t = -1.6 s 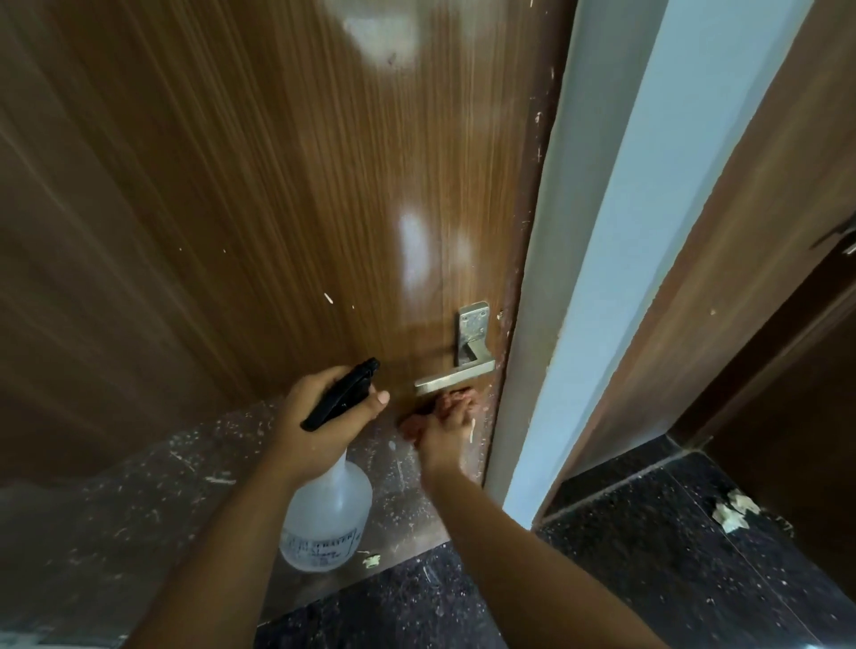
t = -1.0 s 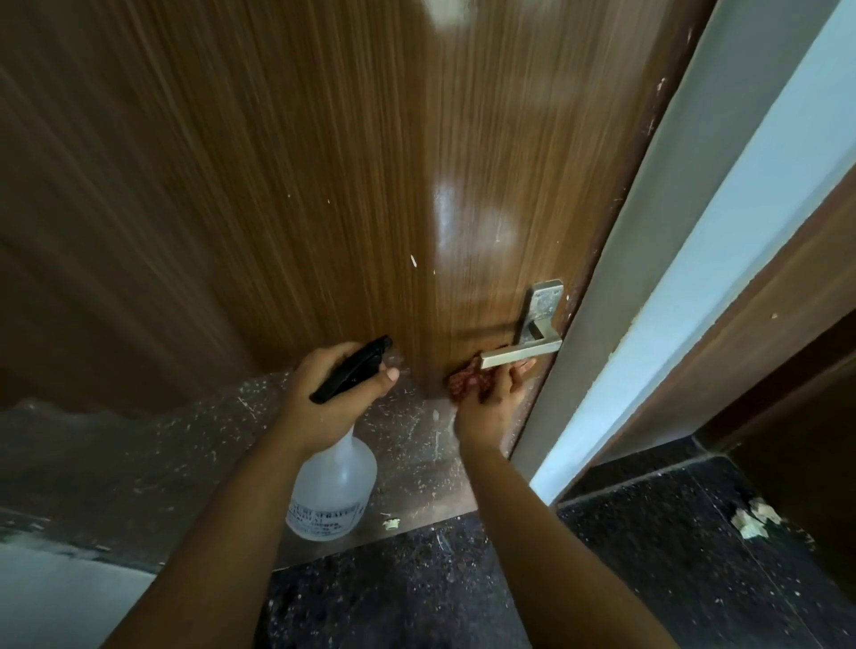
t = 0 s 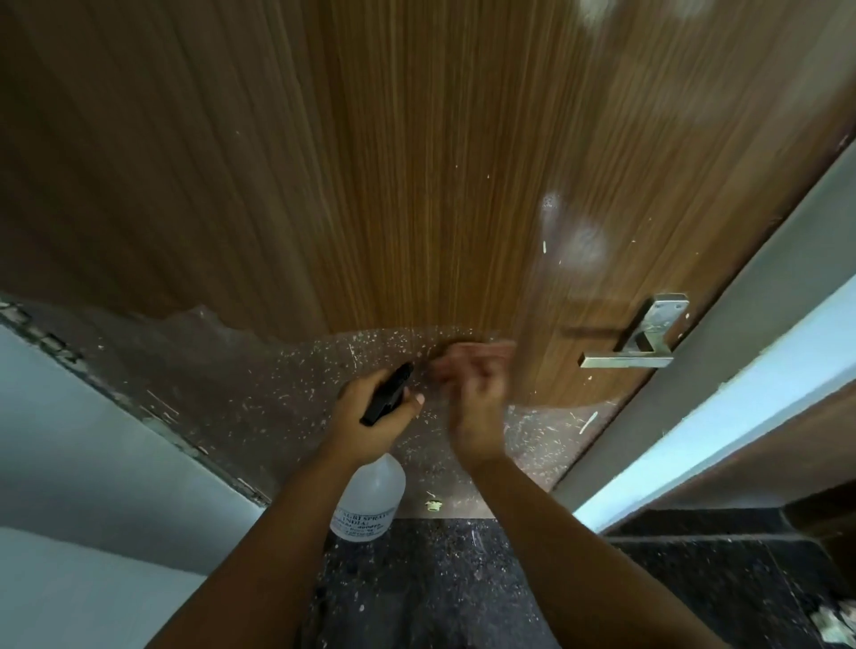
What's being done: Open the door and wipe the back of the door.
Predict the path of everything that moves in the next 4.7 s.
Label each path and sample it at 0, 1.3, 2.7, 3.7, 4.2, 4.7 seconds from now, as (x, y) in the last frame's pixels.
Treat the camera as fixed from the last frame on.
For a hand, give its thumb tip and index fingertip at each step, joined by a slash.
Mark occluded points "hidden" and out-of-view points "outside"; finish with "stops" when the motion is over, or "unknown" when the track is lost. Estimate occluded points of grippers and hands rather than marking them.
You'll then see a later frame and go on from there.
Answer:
white spray bottle with black trigger: (370, 472) (341, 514) (225, 519) (117, 539) (101, 534) (54, 541)
red checkered cloth: (471, 357) (454, 250) (361, 383) (146, 262) (158, 333) (197, 375)
left hand: (420, 398)/(408, 403) (392, 427)/(383, 429) (268, 428)/(259, 432) (154, 429)/(145, 430) (116, 433)/(111, 445) (78, 424)/(65, 465)
right hand: (450, 385)/(455, 354) (429, 274)/(406, 260) (371, 414)/(351, 406) (156, 301)/(92, 275) (157, 373)/(91, 354) (194, 410)/(153, 401)

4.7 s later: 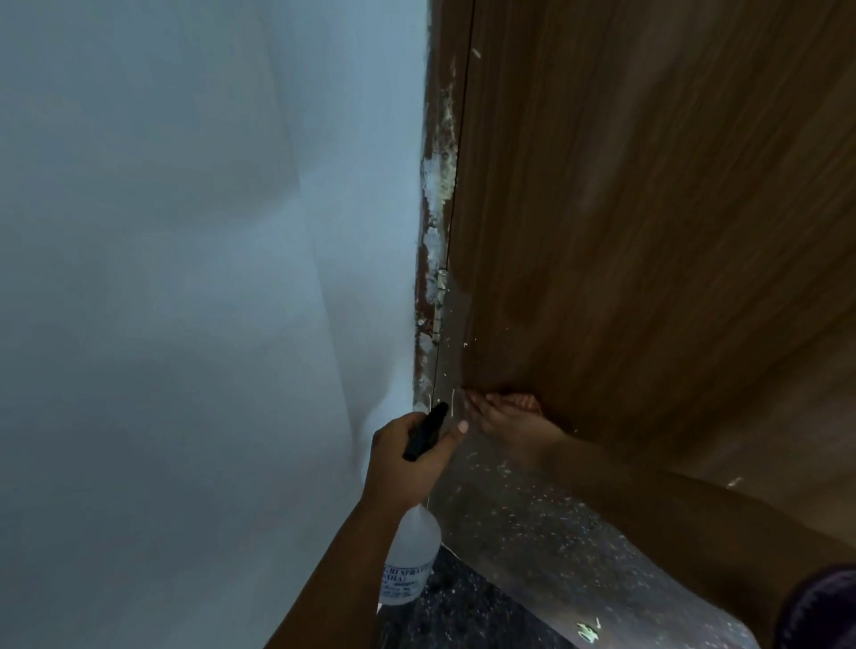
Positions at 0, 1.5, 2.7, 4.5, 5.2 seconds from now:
white spray bottle with black trigger: (415, 522) (408, 523) (462, 585) (585, 600) (669, 636)
red checkered cloth: (508, 401) (488, 450) (538, 462) hidden (754, 631)
left hand: (462, 421)/(435, 450) (444, 453)/(435, 461) (509, 515)/(489, 527) (641, 538)/(632, 536) (742, 601)/(725, 601)
right hand: (493, 433)/(462, 404) (468, 476)/(448, 448) (520, 483)/(496, 455) unknown

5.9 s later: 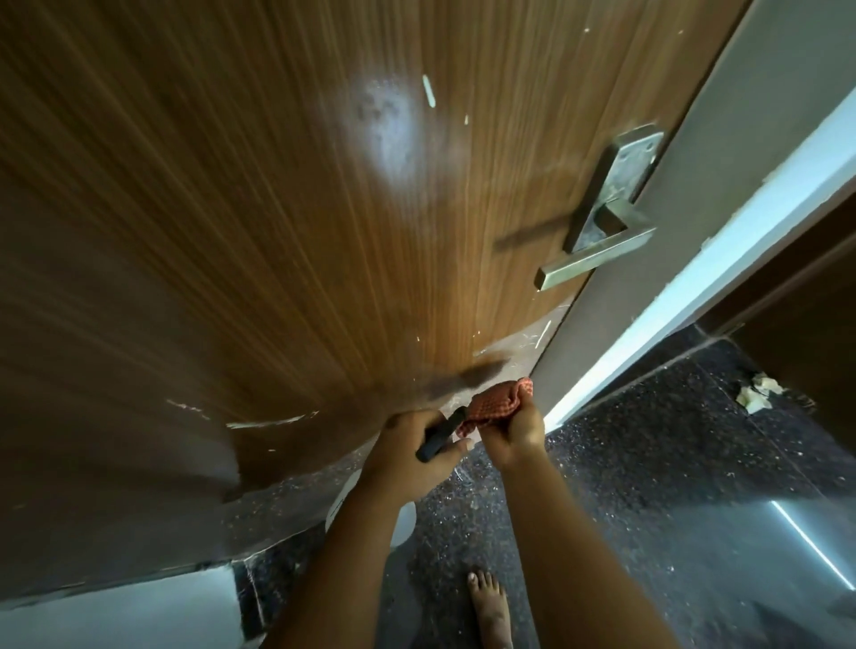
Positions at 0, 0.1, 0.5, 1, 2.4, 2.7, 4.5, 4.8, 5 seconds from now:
white spray bottle with black trigger: (399, 513) (405, 503) (403, 475) (432, 455) (427, 470) (406, 489) (429, 493) (419, 502) (400, 516)
red checkered cloth: (495, 401) (488, 401) (509, 357) (545, 347) (530, 349) (477, 373) (512, 358) (515, 376) (516, 376)
left hand: (471, 442)/(444, 449) (471, 422)/(447, 433) (460, 394)/(442, 405) (476, 385)/(461, 395) (462, 384)/(449, 399) (438, 402)/(428, 414) (459, 444)/(452, 445) (441, 452)/(432, 449) (415, 461)/(398, 452)
right hand: (518, 387)/(494, 394) (505, 385)/(479, 390) (530, 348)/(515, 362) (551, 334)/(544, 347) (549, 339)/(544, 347) (502, 361)/(502, 366) (497, 365)/(523, 344) (502, 388)/(514, 355) unknown

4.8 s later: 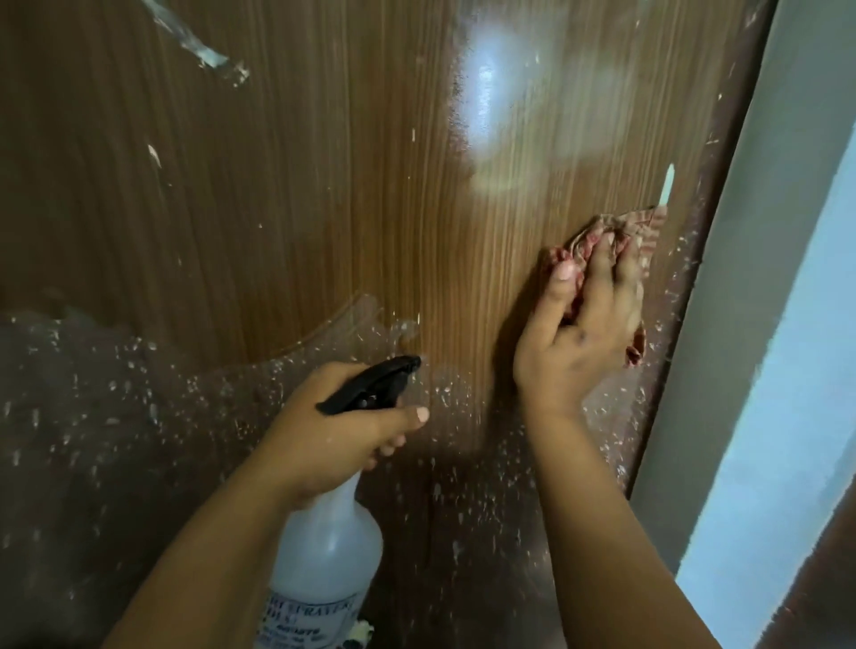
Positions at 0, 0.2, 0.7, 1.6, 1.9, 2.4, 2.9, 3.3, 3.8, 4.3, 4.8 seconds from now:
white spray bottle with black trigger: (329, 522) (268, 523) (295, 509) (243, 581) (141, 605) outside outside outside outside outside outside
red checkered cloth: (602, 265) (605, 291) (613, 345) (505, 422) (370, 388) (328, 332) (292, 363) (181, 417) (156, 451) (35, 328) (56, 469)
left hand: (422, 411)/(407, 412) (363, 380)/(343, 378) (401, 381)/(387, 392) (359, 439)/(333, 455) (235, 458)/(222, 472) (51, 462)/(49, 457) (80, 478)/(76, 506) (12, 472)/(29, 475) outside outside outside

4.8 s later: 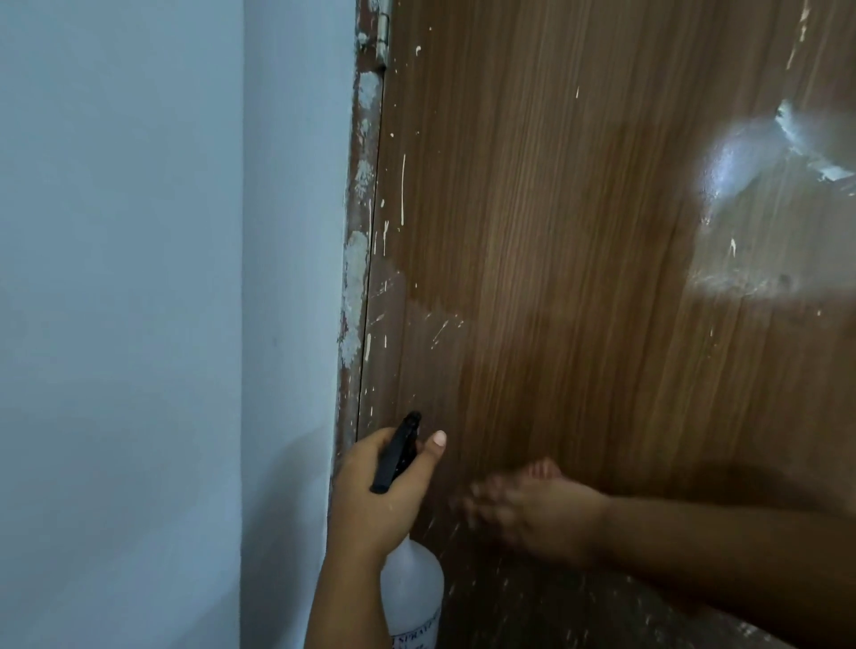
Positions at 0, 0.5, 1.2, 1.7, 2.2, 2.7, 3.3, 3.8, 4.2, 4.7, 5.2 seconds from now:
white spray bottle with black trigger: (407, 565) (382, 539) (349, 539) (349, 477) (410, 572) (511, 627) outside outside outside outside outside
red checkered cloth: (515, 479) (470, 302) (403, 374) (430, 200) (570, 370) (841, 475) outside outside outside outside outside
left hand: (438, 429)/(427, 455) (403, 420)/(392, 446) (377, 442)/(369, 457) (393, 462)/(383, 469) (450, 476)/(451, 490) (559, 500)/(554, 527) outside outside outside outside outside
right hand: (502, 526)/(457, 510) (451, 345)/(436, 294) (393, 404)/(368, 368) (405, 235)/(397, 179) (550, 419)/(536, 364) (769, 477)/(810, 456) outside outside outside outside outside

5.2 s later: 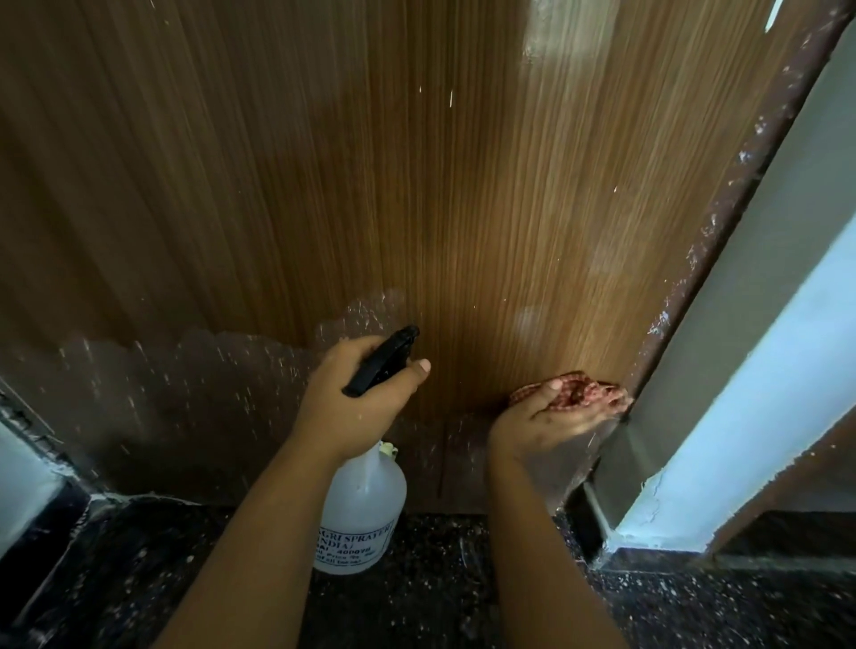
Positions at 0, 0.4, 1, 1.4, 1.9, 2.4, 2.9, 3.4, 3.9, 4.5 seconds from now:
white spray bottle with black trigger: (362, 476) (362, 482) (254, 503) (214, 518) (213, 512) (171, 532) (129, 534) (101, 554) (67, 538) outside
red checkered cloth: (572, 393) (536, 349) (446, 266) (389, 359) (371, 416) (351, 275) (302, 437) (205, 247) (231, 424) (141, 357)
left hand: (429, 356)/(416, 372) (430, 366)/(418, 383) (313, 382)/(308, 393) (287, 386)/(278, 402) (265, 397)/(258, 411) (236, 428)/(232, 433) (194, 431)/(176, 446) (160, 430)/(151, 460) (116, 436)/(98, 455) (53, 459)/(49, 479)
right hand: (560, 372)/(606, 392) (481, 363)/(542, 333) (393, 305)/(434, 245) (390, 396)/(344, 372) (374, 450)/(350, 433) (343, 320)/(310, 266) (300, 463)/(260, 453) (194, 292)/(157, 229) (239, 451)/(194, 449) (135, 399)/(118, 373)

